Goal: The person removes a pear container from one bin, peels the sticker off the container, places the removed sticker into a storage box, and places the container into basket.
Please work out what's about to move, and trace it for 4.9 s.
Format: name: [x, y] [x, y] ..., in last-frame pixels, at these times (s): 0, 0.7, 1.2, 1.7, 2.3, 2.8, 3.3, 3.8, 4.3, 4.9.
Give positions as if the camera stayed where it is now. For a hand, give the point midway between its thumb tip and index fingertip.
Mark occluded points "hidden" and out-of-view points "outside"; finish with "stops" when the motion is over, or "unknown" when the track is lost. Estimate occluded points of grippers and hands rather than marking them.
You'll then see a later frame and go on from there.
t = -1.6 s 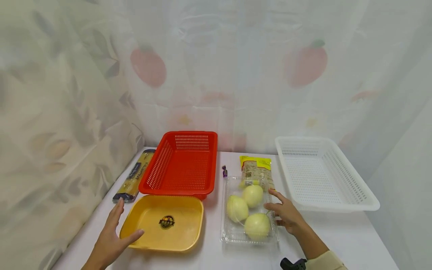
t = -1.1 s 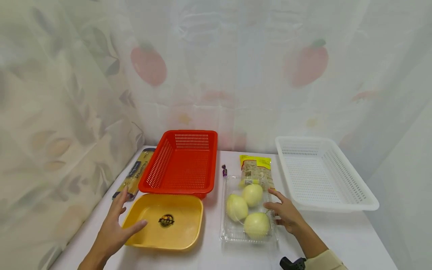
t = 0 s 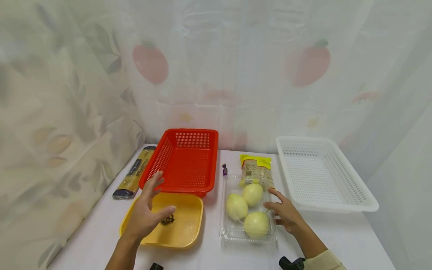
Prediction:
left hand: [162, 190] [192, 189] [210, 193] [219, 196] [225, 194] [227, 195] [228, 194] [230, 196] stops

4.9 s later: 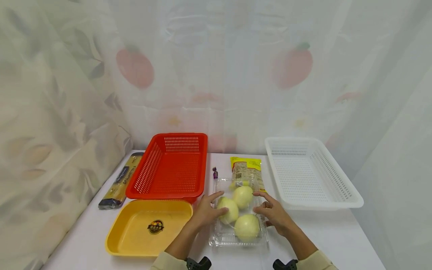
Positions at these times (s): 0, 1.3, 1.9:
clear plastic container of pears: [238, 212] [241, 205] [239, 196]
left hand: [221, 202] [223, 196] [220, 184]
right hand: [249, 202] [248, 202] [247, 191]

